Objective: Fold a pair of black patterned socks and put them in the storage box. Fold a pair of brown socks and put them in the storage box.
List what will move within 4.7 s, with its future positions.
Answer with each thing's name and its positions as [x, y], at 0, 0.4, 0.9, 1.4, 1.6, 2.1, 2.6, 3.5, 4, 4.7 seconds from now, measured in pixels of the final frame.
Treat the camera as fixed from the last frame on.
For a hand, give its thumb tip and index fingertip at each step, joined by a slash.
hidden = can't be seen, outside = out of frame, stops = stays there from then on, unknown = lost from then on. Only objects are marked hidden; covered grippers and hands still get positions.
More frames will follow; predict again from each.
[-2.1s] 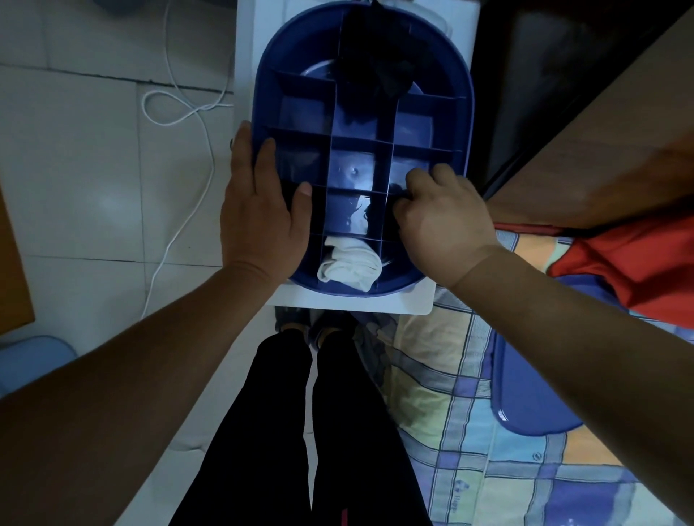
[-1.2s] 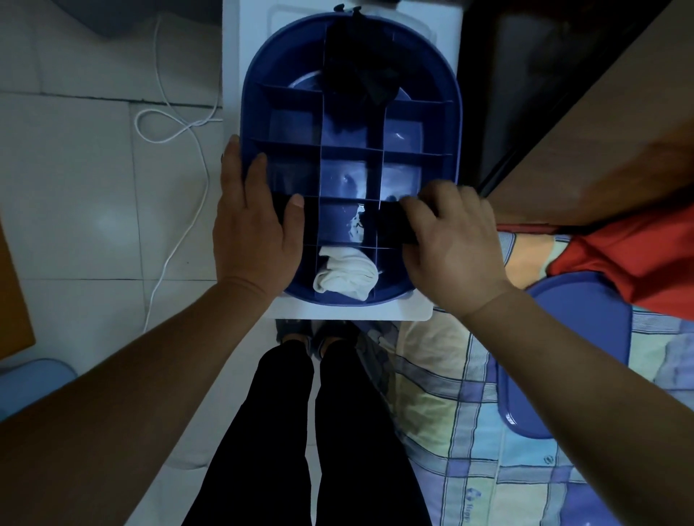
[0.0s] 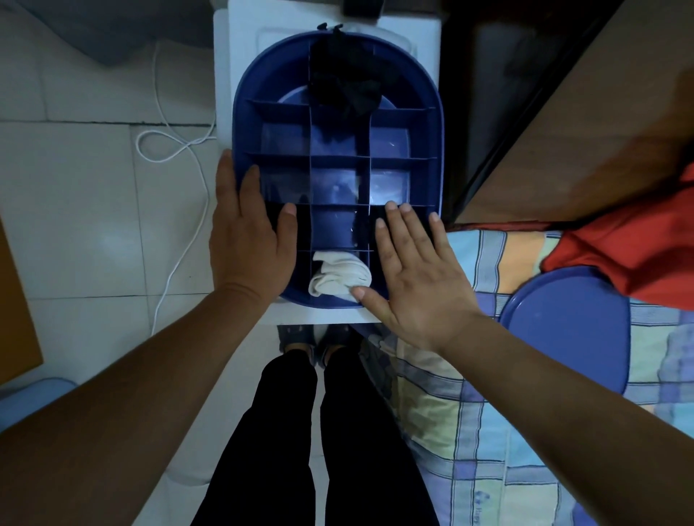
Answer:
folded black socks: [376, 233] [394, 232] [394, 232] [394, 232] [394, 232] hidden hidden hidden hidden hidden
left hand: [287, 205]/[252, 169] [261, 312]/[250, 274] outside outside/[90, 522] outside outside outside outside outside outside
right hand: [357, 283]/[384, 223] [432, 309]/[439, 309] outside outside outside outside outside outside outside outside

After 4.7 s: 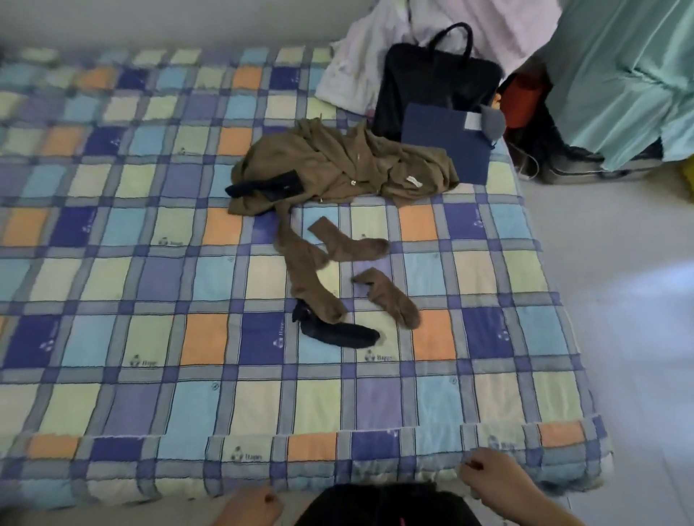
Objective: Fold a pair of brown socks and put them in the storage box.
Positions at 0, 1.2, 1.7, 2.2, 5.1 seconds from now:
olive-brown sock: [309, 286] [307, 290] [371, 255] [427, 291] [440, 323]
olive-brown sock: [291, 241] [291, 241] [291, 241] [291, 241] [430, 297]
left hand: [281, 490]/[281, 496] [297, 330]/[276, 311] stops
right hand: [462, 472]/[474, 485] [308, 286]/[320, 291] [369, 243]/[365, 247] [432, 313]/[434, 312] [428, 280]/[422, 280]

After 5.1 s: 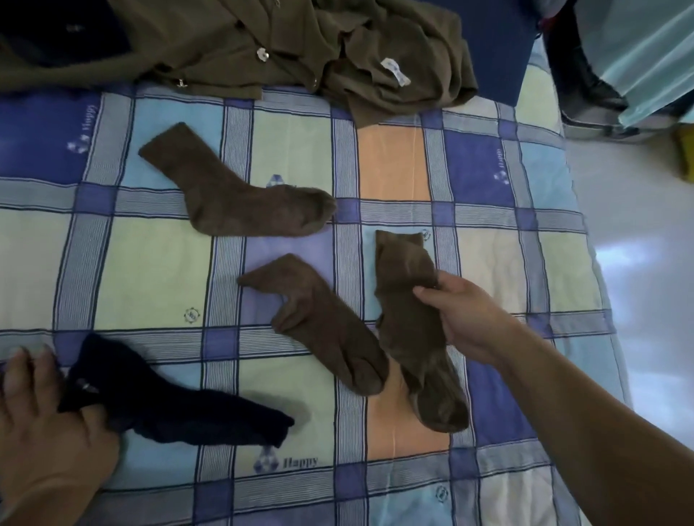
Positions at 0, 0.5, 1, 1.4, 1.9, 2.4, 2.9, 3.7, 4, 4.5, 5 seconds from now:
olive-brown sock: [432, 385] [424, 353] [418, 341] [421, 333] [430, 296] [446, 293] [473, 291] [497, 285] [487, 291] [498, 279] [524, 275]
olive-brown sock: [410, 320] [408, 312] [404, 312] [406, 312] [423, 287] [439, 288] [460, 288] [485, 282] [475, 289] [485, 280] [512, 274]
right hand: [412, 290]/[399, 284] [405, 251]/[399, 249] [415, 256]/[428, 236] [386, 245]/[395, 214] [467, 253]/[463, 247] [503, 292]/[491, 289] [551, 295]/[499, 281] [529, 288]/[489, 282] [497, 293]/[496, 280] [485, 296]/[493, 285] [554, 277]/[494, 275]

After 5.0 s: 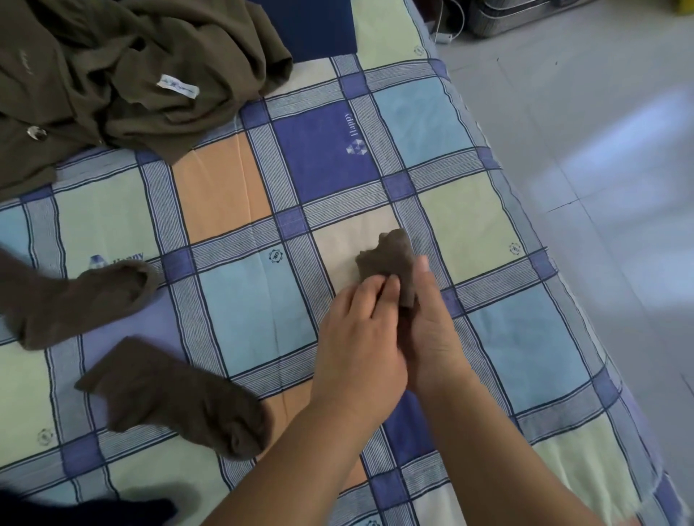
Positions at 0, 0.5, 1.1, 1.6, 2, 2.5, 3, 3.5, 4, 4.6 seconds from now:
olive-brown sock: [390, 264] [388, 290] outside hidden hidden hidden hidden hidden hidden hidden
olive-brown sock: [390, 260] [388, 288] outside hidden hidden hidden hidden hidden hidden hidden
left hand: [392, 325]/[392, 274] [327, 455]/[348, 394] unknown
right hand: [413, 260]/[368, 271] [385, 280]/[375, 274] outside unknown

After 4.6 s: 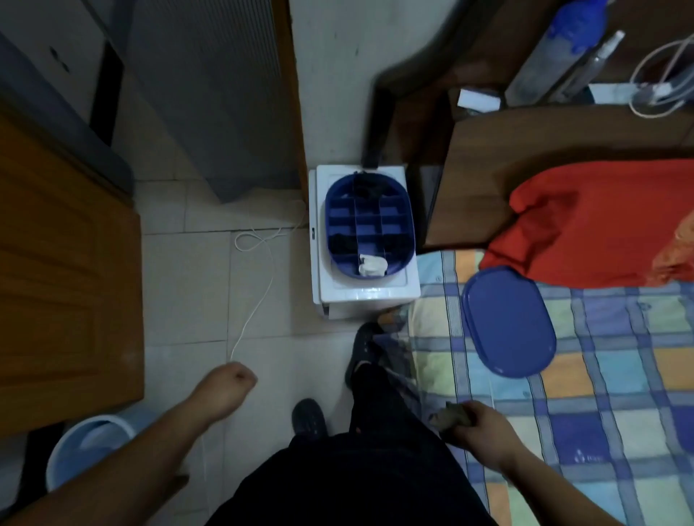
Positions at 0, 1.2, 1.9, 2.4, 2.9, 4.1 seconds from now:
olive-brown sock: [448, 420] [334, 221] [336, 224] [331, 225] hidden [342, 226]
olive-brown sock: [448, 419] [334, 220] [336, 223] [331, 224] hidden [342, 226]
left hand: [252, 382]/[253, 388] [327, 220]/[334, 227] [324, 225]/[330, 221] [324, 224]/[331, 221] [324, 224]/[331, 219] [326, 263]/[323, 275]
right hand: [449, 442]/[451, 428] [336, 223]/[333, 211] [336, 233]/[337, 215] [337, 228]/[337, 223] [328, 242]/[335, 221] [369, 262]/[376, 267]

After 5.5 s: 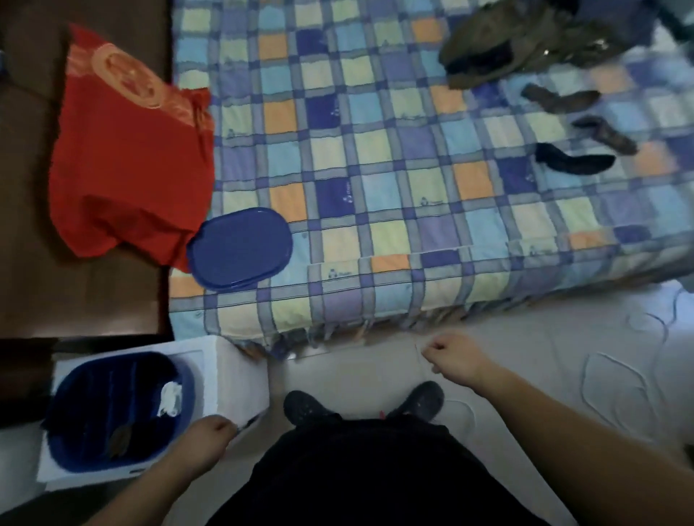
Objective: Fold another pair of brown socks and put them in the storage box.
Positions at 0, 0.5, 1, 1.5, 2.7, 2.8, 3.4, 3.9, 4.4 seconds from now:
brown sock: [607, 133] [607, 133] [607, 133] [607, 133] [607, 133] [607, 133] [607, 133] [607, 133] [595, 145]
left hand: [231, 430]/[226, 445] [484, 318]/[479, 324] [486, 279]/[482, 279] [591, 209]/[582, 216] [682, 182]/[684, 185] [690, 155]/[685, 166] outside [612, 141]/[601, 144] [573, 144]/[552, 139]
right hand: [427, 355]/[437, 363] [629, 467]/[641, 479] [669, 396]/[674, 407] outside outside outside outside [637, 111]/[640, 118] [582, 123]/[581, 124]

